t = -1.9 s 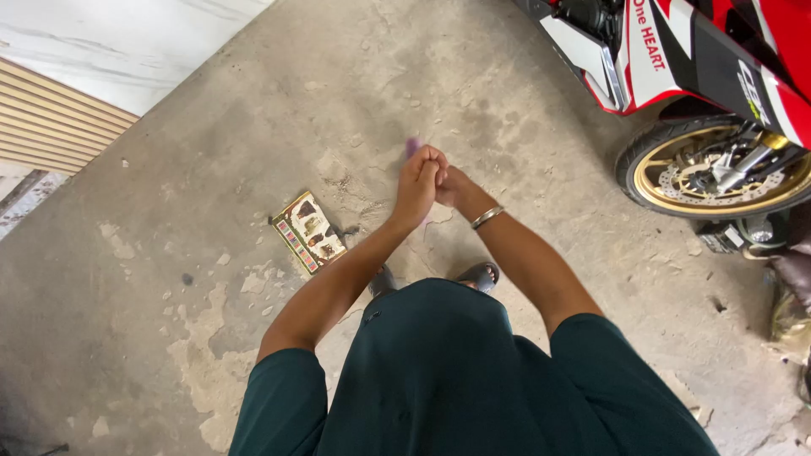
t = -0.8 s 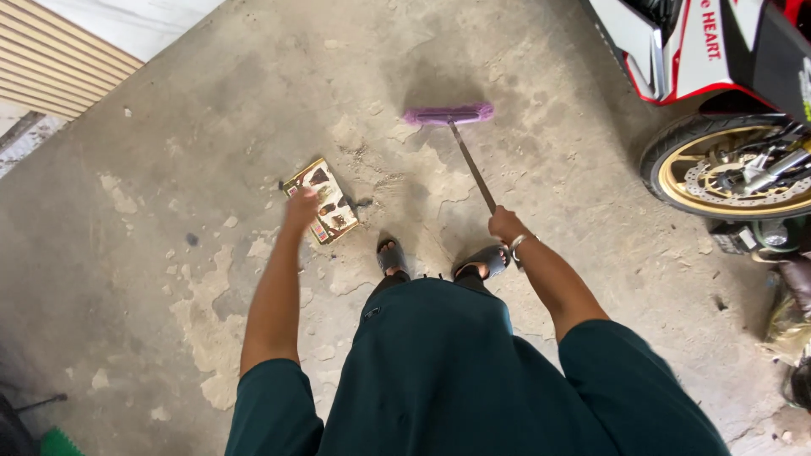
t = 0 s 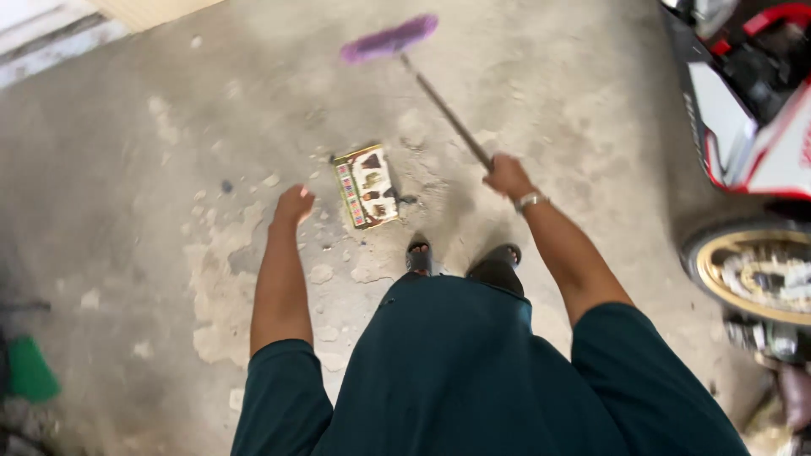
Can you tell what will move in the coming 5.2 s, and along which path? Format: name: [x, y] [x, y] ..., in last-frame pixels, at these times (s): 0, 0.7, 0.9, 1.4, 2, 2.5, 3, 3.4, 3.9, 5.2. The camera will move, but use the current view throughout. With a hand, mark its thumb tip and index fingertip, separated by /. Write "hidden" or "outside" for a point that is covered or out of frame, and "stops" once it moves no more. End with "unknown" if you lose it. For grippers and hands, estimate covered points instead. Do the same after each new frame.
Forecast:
purple broom with long handle: [404, 58] [376, 7] [391, 16] outside outside outside outside outside outside outside
left hand: [311, 190]/[307, 191] [345, 124]/[332, 118] [369, 102]/[357, 100] [377, 64]/[372, 65] [344, 22]/[338, 27] [331, 17]/[325, 23] outside/[356, 2] outside outside outside
right hand: [483, 176]/[492, 167] [443, 80]/[443, 78] [477, 97]/[470, 75] [523, 49]/[524, 45] outside outside outside outside outside [333, 11]/[331, 9]

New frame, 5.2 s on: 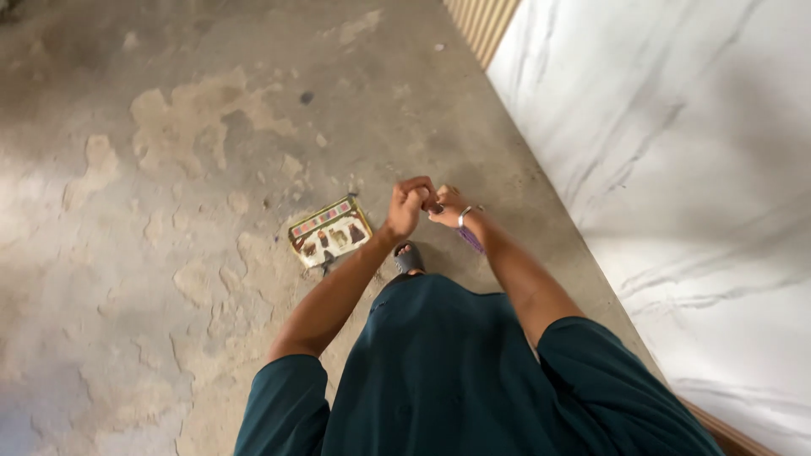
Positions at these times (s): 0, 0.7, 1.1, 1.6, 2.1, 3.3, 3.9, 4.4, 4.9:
purple broom with long handle: [470, 238] [543, 206] [500, 199] [379, 208] [422, 231] [376, 270] [418, 165] [460, 135] [278, 92]
left hand: [423, 190]/[429, 201] [460, 194]/[471, 198] [419, 202]/[426, 211] [307, 229]/[321, 237] [330, 236]/[339, 246] [351, 221]/[356, 231] [388, 185]/[399, 197] [399, 151]/[406, 162] [236, 92]/[242, 101]
right hand: [434, 211]/[437, 208] [477, 210]/[481, 207] [429, 218]/[429, 216] [330, 247]/[336, 242] [365, 242]/[365, 231] [346, 244]/[339, 235] [392, 203]/[398, 200] [414, 173]/[418, 166] [277, 131]/[282, 129]

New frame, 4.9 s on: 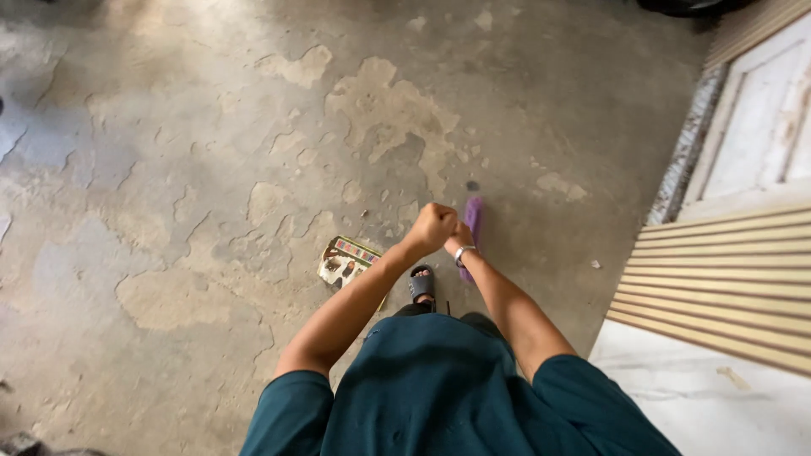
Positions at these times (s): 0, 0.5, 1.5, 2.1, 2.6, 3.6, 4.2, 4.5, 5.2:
purple broom with long handle: [473, 225] [398, 160] [589, 79] outside [327, 27] outside outside outside outside
left hand: [452, 219]/[448, 225] [409, 161]/[407, 165] [547, 76]/[548, 84] outside outside outside outside outside outside
right hand: [438, 226]/[443, 226] [383, 196]/[384, 189] [542, 105]/[540, 103] [398, 30]/[393, 22] [304, 49]/[306, 49] outside [339, 4]/[334, 7] outside outside

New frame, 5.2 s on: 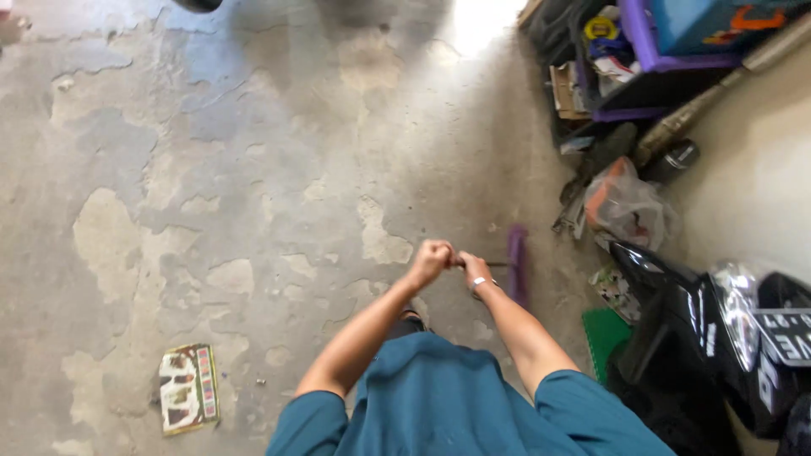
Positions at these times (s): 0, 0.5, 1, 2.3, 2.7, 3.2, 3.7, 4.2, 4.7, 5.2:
purple broom with long handle: [512, 265] [261, 233] [392, 149] [463, 104] [374, 90] [439, 36] [538, 7] [484, 15] [358, 98] outside
left hand: [448, 251]/[455, 259] [384, 190]/[386, 195] [369, 137]/[380, 144] [402, 78]/[412, 84] [338, 49]/[347, 59] outside [496, 20]/[508, 19] outside/[436, 5] [413, 12]/[417, 24] outside
right hand: [459, 259]/[455, 260] [329, 232]/[324, 224] [371, 177]/[375, 173] [426, 130]/[408, 123] [351, 130]/[350, 128] [399, 46]/[401, 49] [505, 59]/[502, 58] [445, 48]/[430, 46] [380, 91]/[372, 99] [409, 29]/[404, 21]

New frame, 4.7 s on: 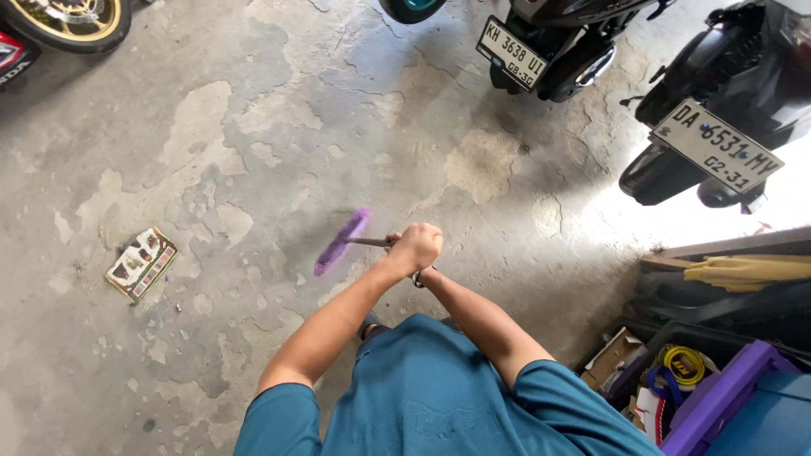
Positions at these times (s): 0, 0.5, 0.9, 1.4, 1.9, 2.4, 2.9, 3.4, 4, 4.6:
purple broom with long handle: [350, 241] [482, 241] [575, 272] [501, 230] [334, 168] [367, 165] [535, 126] [561, 136] [460, 129] [278, 171]
left hand: [437, 235]/[437, 243] [437, 197]/[443, 204] [487, 246]/[496, 249] [438, 178]/[442, 190] [352, 134]/[358, 145] [335, 84]/[343, 95] [445, 111]/[452, 113] [486, 129]/[492, 133] [385, 115]/[391, 118] [268, 103]/[277, 113]
right hand: [401, 235]/[390, 235] [441, 232]/[445, 221] [508, 266]/[508, 261] [450, 219]/[453, 211] [360, 192]/[357, 190] [359, 153]/[359, 144] [476, 145]/[474, 138] [503, 162]/[503, 156] [410, 153]/[408, 145] [283, 157]/[279, 153]

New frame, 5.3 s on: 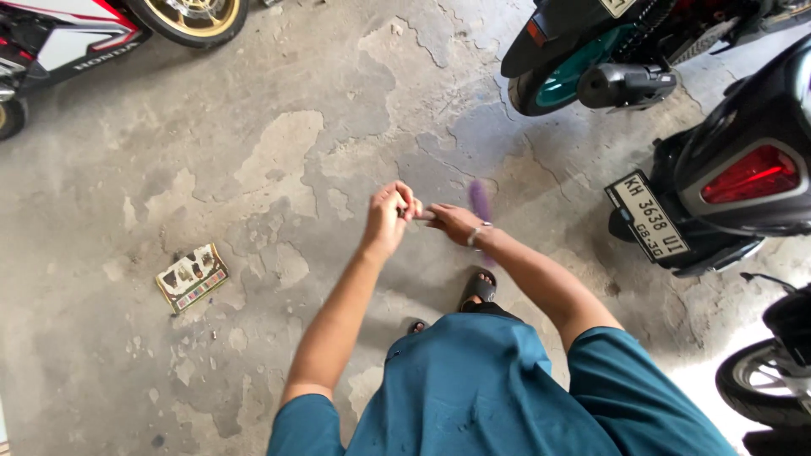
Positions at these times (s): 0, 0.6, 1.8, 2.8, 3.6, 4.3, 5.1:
purple broom with long handle: [480, 209] [587, 221] [362, 184] [409, 124] [502, 130] [341, 146] [236, 155]
left hand: [404, 202]/[407, 202] [503, 202]/[511, 213] [321, 160]/[328, 172] [337, 98]/[343, 105] [426, 125]/[434, 130] [264, 125]/[273, 136] [201, 63]/[209, 74]
right hand: [425, 224]/[429, 214] [519, 232]/[520, 225] [345, 208]/[345, 206] [365, 146]/[370, 141] [451, 160]/[452, 155] [303, 169]/[301, 163] [257, 147]/[255, 142]

